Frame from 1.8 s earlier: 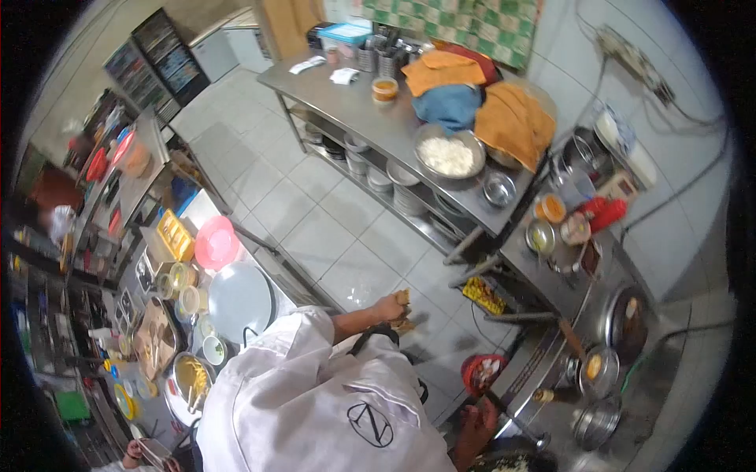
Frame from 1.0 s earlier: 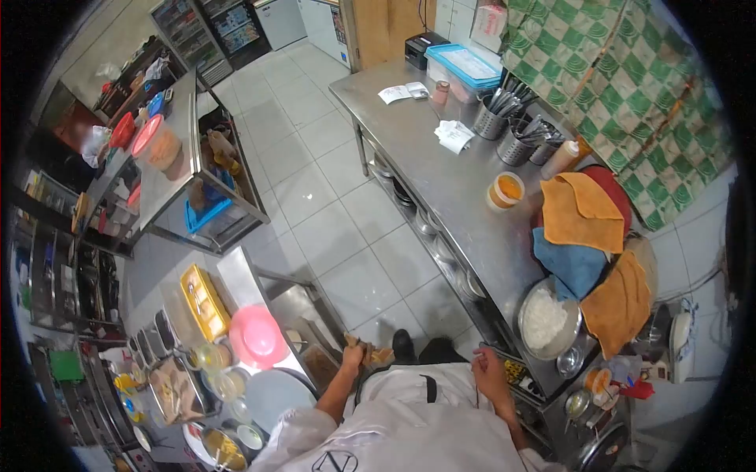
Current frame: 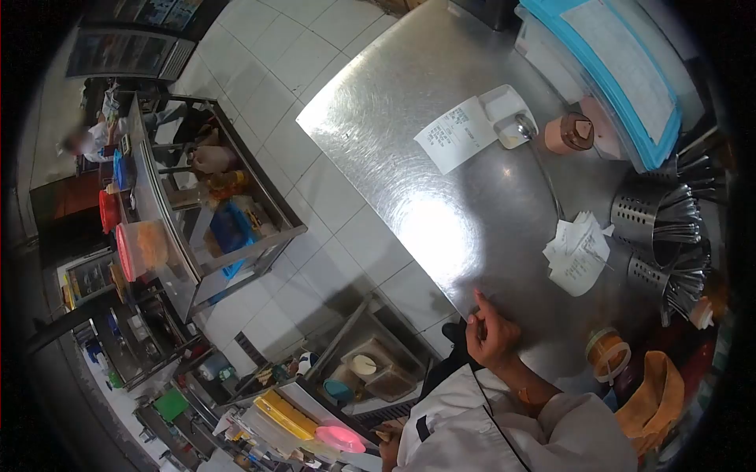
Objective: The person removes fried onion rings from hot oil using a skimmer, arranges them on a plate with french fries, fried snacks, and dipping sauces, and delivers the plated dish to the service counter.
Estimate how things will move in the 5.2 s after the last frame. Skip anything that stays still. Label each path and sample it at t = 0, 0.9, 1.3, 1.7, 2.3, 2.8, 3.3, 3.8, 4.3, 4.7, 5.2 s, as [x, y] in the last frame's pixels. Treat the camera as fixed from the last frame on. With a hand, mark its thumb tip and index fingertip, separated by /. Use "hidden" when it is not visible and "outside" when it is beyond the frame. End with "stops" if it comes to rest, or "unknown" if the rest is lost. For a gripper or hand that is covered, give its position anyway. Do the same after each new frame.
brown folded cloth: hidden [394, 426] [413, 431] [450, 432] [452, 441] [458, 436] [483, 439] [489, 449] [516, 448] [525, 456] [541, 457]
left hand: [396, 430]/[392, 435] [401, 421]/[398, 428] [419, 429]/[424, 428] [445, 433]/[453, 429] [449, 437]/[456, 435] [451, 436]/[460, 433] [473, 440]/[483, 436] [484, 455]/[495, 446] [515, 455]/[525, 443] [527, 461]/[530, 454] [544, 459]/[545, 451]
right hand: [474, 315]/[480, 287] [466, 325]/[466, 303] [464, 318]/[458, 303] [332, 356]/[336, 348] [257, 436]/[228, 430] [335, 426]/[320, 420] [378, 433]/[371, 427] [410, 435]/[411, 430] [442, 469]/[443, 466] outside outside

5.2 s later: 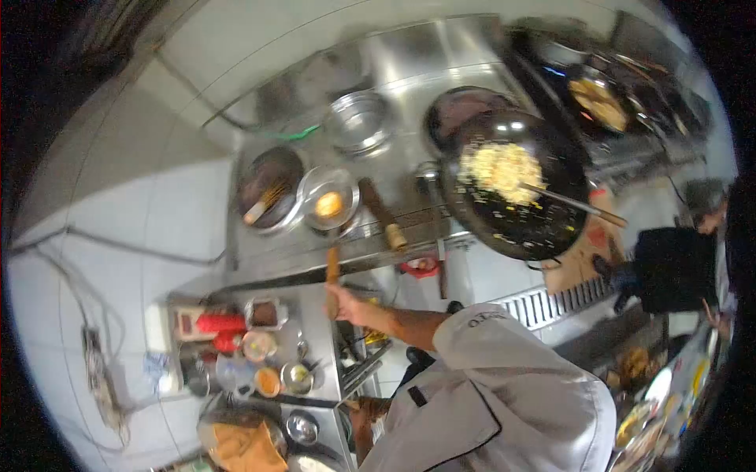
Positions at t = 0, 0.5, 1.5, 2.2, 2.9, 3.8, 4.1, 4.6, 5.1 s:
brown folded cloth: [371, 407] [365, 385] hidden hidden [418, 386] hidden hidden hidden [389, 353]
wire skimmer with wooden handle: [330, 202] [300, 211] hidden hidden [431, 294] [320, 198] stops
fried egg: [328, 204] [301, 223] hidden hidden hidden hidden hidden hidden hidden
left hand: [367, 395]/[367, 397] [366, 371]/[367, 370] [418, 392]/[412, 390] [408, 408]/[406, 398] [422, 379]/[412, 376] [371, 337]/[370, 336] [377, 324]/[375, 323] [372, 331]/[374, 328] [389, 333]/[391, 337]
right hand: [326, 277]/[324, 289] [333, 308]/[337, 320] outside outside [508, 432]/[504, 434] [346, 268]/[351, 288] [354, 275]/[356, 286] [360, 271]/[364, 272] [471, 368]/[474, 368]

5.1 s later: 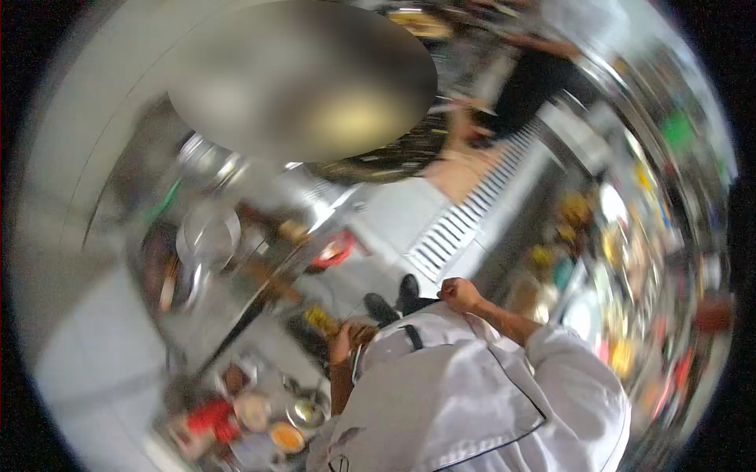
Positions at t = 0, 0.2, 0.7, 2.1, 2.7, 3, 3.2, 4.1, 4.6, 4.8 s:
brown folded cloth: [361, 335] [364, 323] hidden hidden hidden hidden hidden [596, 268] [511, 252] [496, 258]
metal tongs with white grips: [612, 228] [612, 228] [612, 228] [612, 228] [612, 228] [612, 228] [613, 219] [642, 285] [635, 276] [635, 276]
left hand: [348, 318]/[352, 322] [367, 306]/[365, 308] [398, 294]/[389, 291] [438, 292]/[426, 292] [427, 301]/[412, 300] [438, 298]/[422, 299] [441, 293]/[428, 294] [598, 261]/[585, 258] [511, 239]/[499, 242] [497, 248]/[483, 247]
right hand: [439, 294]/[441, 292] [481, 311]/[482, 307] [595, 340]/[594, 341] [641, 309]/[639, 310] [645, 244]/[644, 248] [625, 239]/[628, 240] [617, 218]/[625, 222] [642, 291]/[642, 298] [618, 264]/[615, 270] [613, 255]/[606, 258]

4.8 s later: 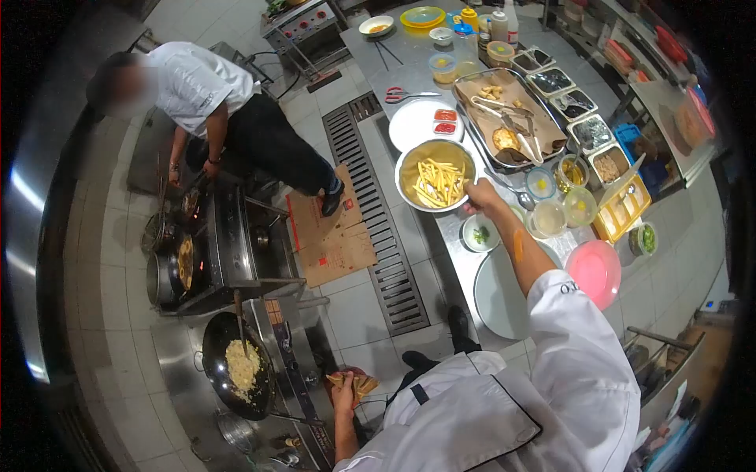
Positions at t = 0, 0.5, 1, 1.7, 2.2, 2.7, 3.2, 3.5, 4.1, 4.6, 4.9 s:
brown folded cloth: [353, 382] [357, 379] [333, 326] [343, 268] [444, 197] [451, 177] stops
steel mixing bowl: [435, 176] [414, 229] [369, 228] [368, 174] [402, 113] [422, 113] [397, 89] [396, 90] [403, 84] [406, 75] [407, 69]
french fries: [438, 183] [418, 241] [372, 238] [370, 183] [408, 114] [428, 114] [414, 101] [407, 108] stops
left hand: [350, 370]/[350, 371] [355, 365]/[356, 364] [331, 314]/[335, 319] [346, 251]/[349, 260] [453, 206]/[448, 186] [409, 179]/[409, 174] [392, 101]/[382, 94] [401, 102]/[387, 93] [400, 104]/[392, 92] stops
right hand: [464, 185]/[467, 190] [438, 241]/[438, 242] [393, 239]/[396, 239] [392, 189]/[395, 189] [426, 131]/[431, 131] [438, 132]/[443, 133] [422, 107]/[434, 78] [416, 118]/[421, 82] [422, 116]/[425, 81] [425, 105]/[423, 70] [426, 100]/[422, 65]

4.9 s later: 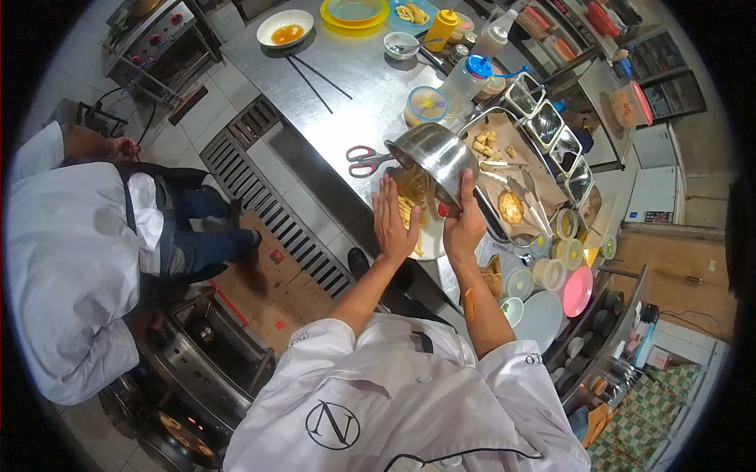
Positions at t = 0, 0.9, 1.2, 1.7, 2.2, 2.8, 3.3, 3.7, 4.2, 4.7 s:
steel mixing bowl: [433, 162] [573, 155] [577, 133] [571, 128] stops
metal tongs with white grips: [530, 203] [530, 203] [530, 203] [530, 203] [530, 203] [530, 203] [530, 203] [531, 198] [477, 205] [427, 218]
small dish of orange-red sauce: [446, 189] [446, 189] [446, 189] [446, 189] [440, 192] [438, 209] [444, 207] stops
small dish of dark red ketchup: [443, 210] [443, 210] [443, 210] [443, 210] [446, 212] [446, 227] [452, 225] stops
left hand: [416, 203]/[392, 176] [406, 216]/[385, 188] [400, 229]/[378, 203] [426, 193]/[425, 175] [426, 182]/[434, 179] [402, 193]/[392, 171] [408, 179]/[400, 157] [393, 217]/[380, 200] [397, 220]/[381, 198] [391, 205]/[383, 181]
right hand: [457, 205]/[470, 168] [579, 190]/[575, 190] [584, 151]/[575, 152] [539, 196]/[543, 192] [457, 208]/[451, 176] [456, 220]/[445, 191] [446, 201]/[443, 176] [536, 218]/[549, 200] [488, 220]/[500, 213] [440, 223]/[449, 207]

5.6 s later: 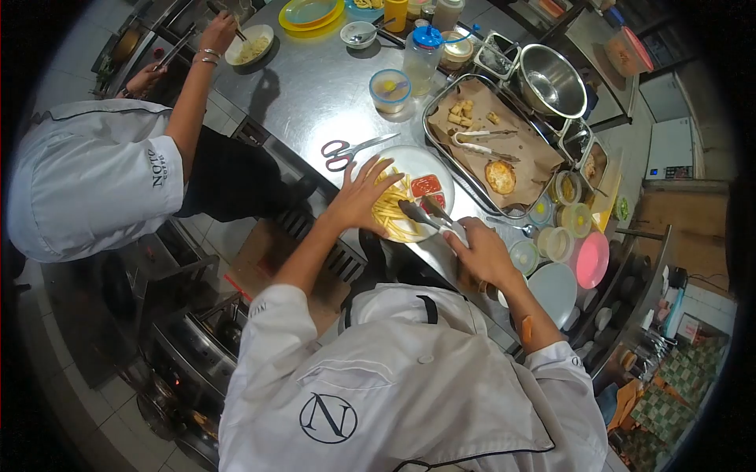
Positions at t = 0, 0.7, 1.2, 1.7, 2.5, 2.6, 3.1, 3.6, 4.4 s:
metal tongs with white grips: [433, 217] [446, 220] [430, 240] [429, 222] [420, 232] [424, 230] [464, 206] [441, 201] [416, 184]
left hand: [383, 231]/[402, 171] [395, 230]/[408, 189] [386, 240]/[395, 194] [380, 232]/[376, 206] [394, 231]/[388, 232] [394, 229]/[386, 229] [400, 184]/[412, 172] [383, 187]/[361, 158] [381, 185]/[362, 164]
right hand: [448, 233]/[462, 224] [460, 244]/[472, 231] [442, 254]/[451, 236] [444, 239]/[449, 222] [435, 245]/[440, 231] [440, 244]/[447, 230] [474, 224]/[485, 216] [448, 228]/[463, 208] [430, 208]/[436, 181]

